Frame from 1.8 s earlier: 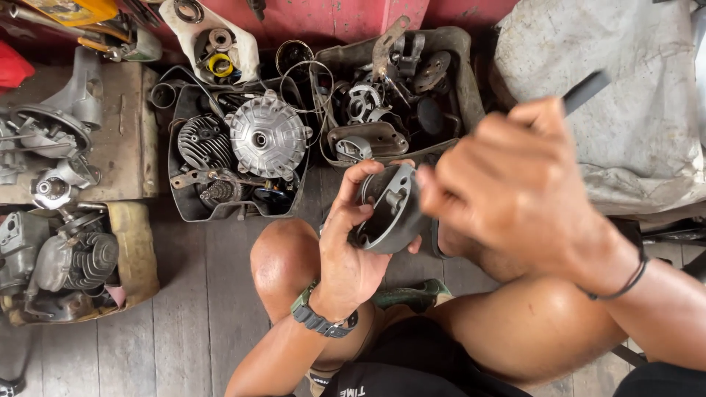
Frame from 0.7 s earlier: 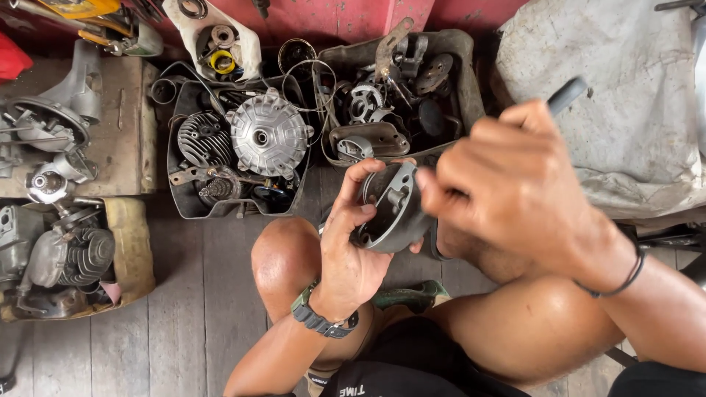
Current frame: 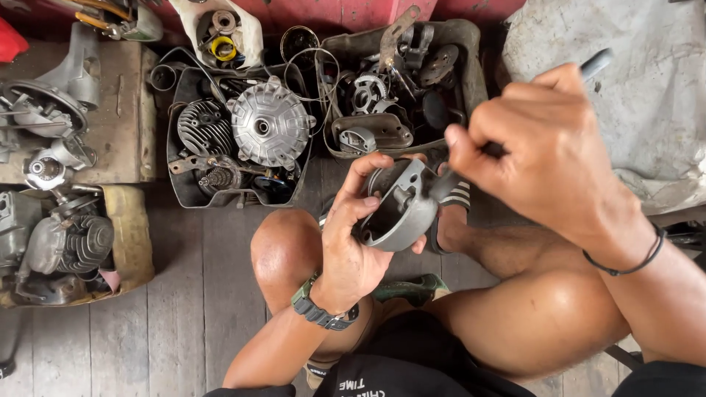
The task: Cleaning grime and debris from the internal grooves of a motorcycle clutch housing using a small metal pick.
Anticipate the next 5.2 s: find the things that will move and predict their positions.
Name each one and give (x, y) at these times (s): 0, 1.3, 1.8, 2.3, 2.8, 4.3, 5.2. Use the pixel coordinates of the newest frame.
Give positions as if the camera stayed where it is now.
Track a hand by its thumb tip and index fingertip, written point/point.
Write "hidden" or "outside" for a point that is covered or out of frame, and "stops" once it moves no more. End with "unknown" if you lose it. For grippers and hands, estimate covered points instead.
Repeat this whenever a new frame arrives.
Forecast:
grey-handled cleaning brush: (521, 127) (519, 137) (505, 160) (515, 150) (513, 135) (505, 151) (508, 148)
right hand: (449, 121)/(495, 156) (443, 135)/(491, 171) (421, 171)/(468, 202) (432, 158)/(480, 193) (432, 139)/(477, 172) (424, 167)/(476, 197) (425, 164)/(481, 197)

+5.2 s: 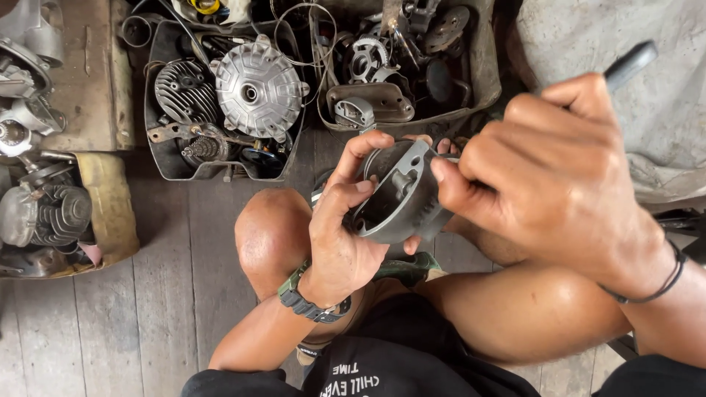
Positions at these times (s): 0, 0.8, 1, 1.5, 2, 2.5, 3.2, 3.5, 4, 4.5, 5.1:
grey-handled cleaning brush: (535, 137) (550, 108) (530, 139) (542, 123) (538, 127) (543, 122) (540, 137) (544, 131) (538, 129) (536, 128) (550, 111)
right hand: (435, 150)/(496, 191) (462, 98)/(514, 146) (431, 151)/(490, 190) (444, 134)/(497, 176) (439, 140)/(493, 185) (445, 132)/(503, 170) (440, 145)/(494, 186) (441, 141)/(496, 177) (436, 140)/(495, 180) (439, 137)/(497, 174) (460, 104)/(508, 147)

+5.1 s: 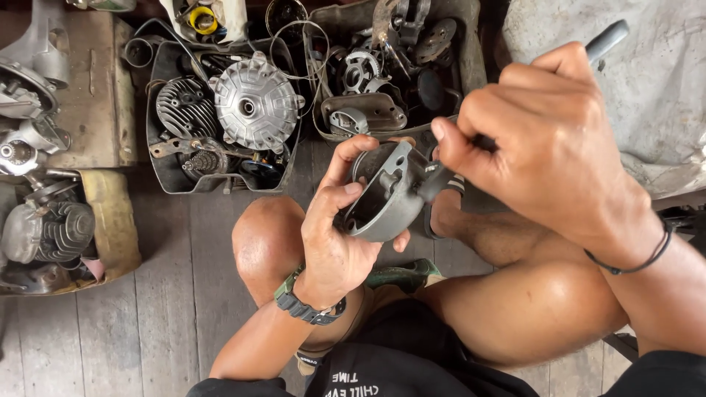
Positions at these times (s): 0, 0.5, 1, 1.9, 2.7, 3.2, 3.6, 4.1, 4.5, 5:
grey-handled cleaning brush: (523, 110) (500, 154) (518, 120) (506, 137) (520, 120) (496, 155) (504, 138) (513, 126) (505, 136) (499, 145)
right hand: (439, 107)/(486, 146) (405, 169)/(469, 195) (430, 123)/(487, 155) (419, 149)/(478, 179) (430, 123)/(483, 153) (408, 169)/(465, 190) (419, 148)/(476, 177) (427, 130)/(478, 159) (421, 142)/(478, 166) (417, 154)/(474, 178)

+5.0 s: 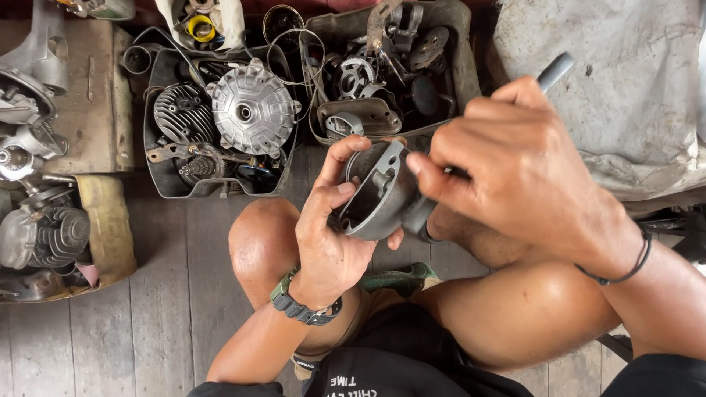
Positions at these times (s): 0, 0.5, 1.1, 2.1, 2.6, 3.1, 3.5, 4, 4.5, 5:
grey-handled cleaning brush: (489, 143) (502, 127) (492, 136) (487, 144) (503, 131) (492, 155) (510, 132) (520, 126) (484, 171) (484, 188)
left hand: (354, 188)/(369, 146) (354, 187)/(371, 147) (354, 189)/(371, 147) (354, 188)/(371, 148) (356, 188)/(373, 146) (356, 188)/(376, 148) (357, 197)/(374, 154) (361, 185)/(379, 140) (340, 195)/(359, 151) (343, 193)/(363, 154)
right hand: (409, 153)/(465, 176) (425, 127)/(473, 154) (417, 141)/(470, 165) (412, 150)/(465, 174) (429, 132)/(475, 155) (410, 163)/(462, 185) (431, 125)/(478, 158) (435, 112)/(484, 152) (403, 164)/(452, 189) (407, 190)/(448, 186)

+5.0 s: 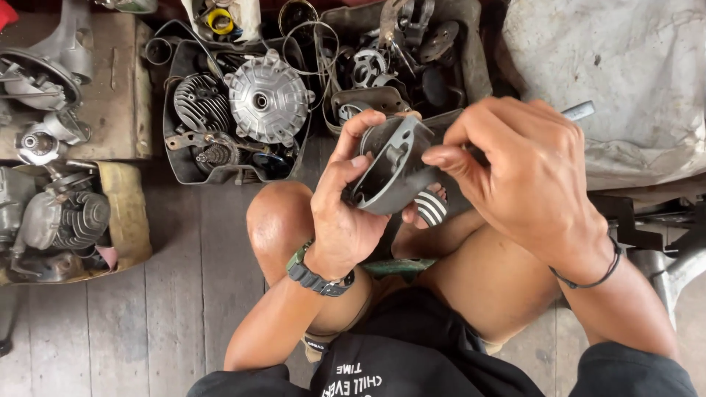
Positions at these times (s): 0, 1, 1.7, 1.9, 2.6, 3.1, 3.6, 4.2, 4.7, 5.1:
grey cast metal housing: (393, 165) (386, 140) (376, 90) (381, 101) (372, 121) (369, 113) (372, 114) (370, 113) (372, 114) (373, 108)
grey-handled cleaning brush: (499, 149) (455, 183) (460, 111) (458, 115) (446, 149) (435, 157) (439, 161) (425, 173) (437, 160) (431, 159)
left hand: (365, 158)/(384, 123) (362, 135)/(378, 103) (354, 72)/(374, 50) (358, 84)/(378, 63) (349, 115)/(359, 89) (347, 107)/(356, 83) (351, 109)/(360, 86) (350, 108)/(359, 85) (352, 108)/(361, 86) (356, 108)/(357, 82)
right hand: (427, 151)/(464, 151) (424, 183)/(428, 159) (431, 103)/(432, 87) (434, 108)/(436, 94) (417, 142)/(419, 123) (407, 155)/(409, 135) (411, 158)/(418, 142) (402, 167)/(406, 153) (411, 156)/(420, 141) (403, 155)/(412, 142)

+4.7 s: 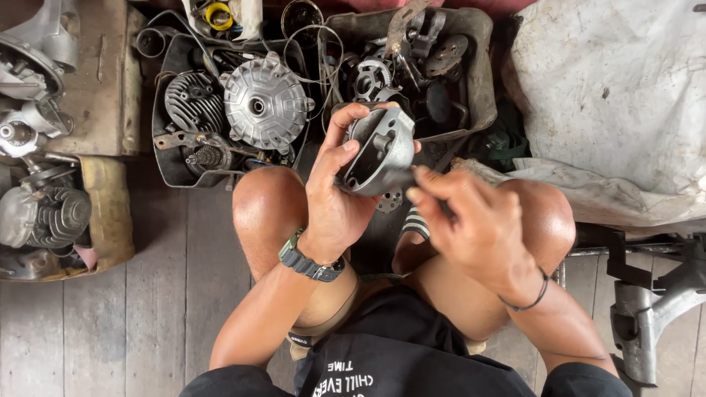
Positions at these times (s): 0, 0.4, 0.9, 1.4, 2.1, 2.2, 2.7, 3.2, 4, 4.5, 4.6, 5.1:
grey cast metal housing: (377, 151) (379, 143) (378, 143) (379, 145) (384, 141) (382, 139) (393, 150) (387, 149) (387, 148) (398, 163) (395, 159) (400, 165)
grey-handled cleaning brush: (441, 201) (436, 200) (424, 212) (427, 209) (434, 199) (438, 200) (440, 199) (445, 200) (464, 189) (479, 175) (475, 177) (481, 178)
left hand: (357, 145)/(368, 118) (361, 144)/(364, 113) (358, 142)/(365, 114) (365, 144)/(368, 115) (378, 153)/(374, 112) (372, 147)/(368, 110) (382, 146)/(383, 118) (373, 139)/(378, 119) (371, 136)/(375, 115) (389, 149)/(394, 131) (381, 145)/(388, 128) (390, 150)/(399, 134)
right hand: (415, 194)/(425, 179) (406, 193)/(417, 180) (399, 203)/(404, 188) (405, 197)/(409, 184) (412, 189)/(414, 177) (417, 193)/(419, 177) (413, 189)/(419, 176) (421, 190)/(426, 177) (434, 180)/(442, 175) (447, 165)/(452, 159) (450, 168)/(454, 162) (455, 168)/(459, 163)

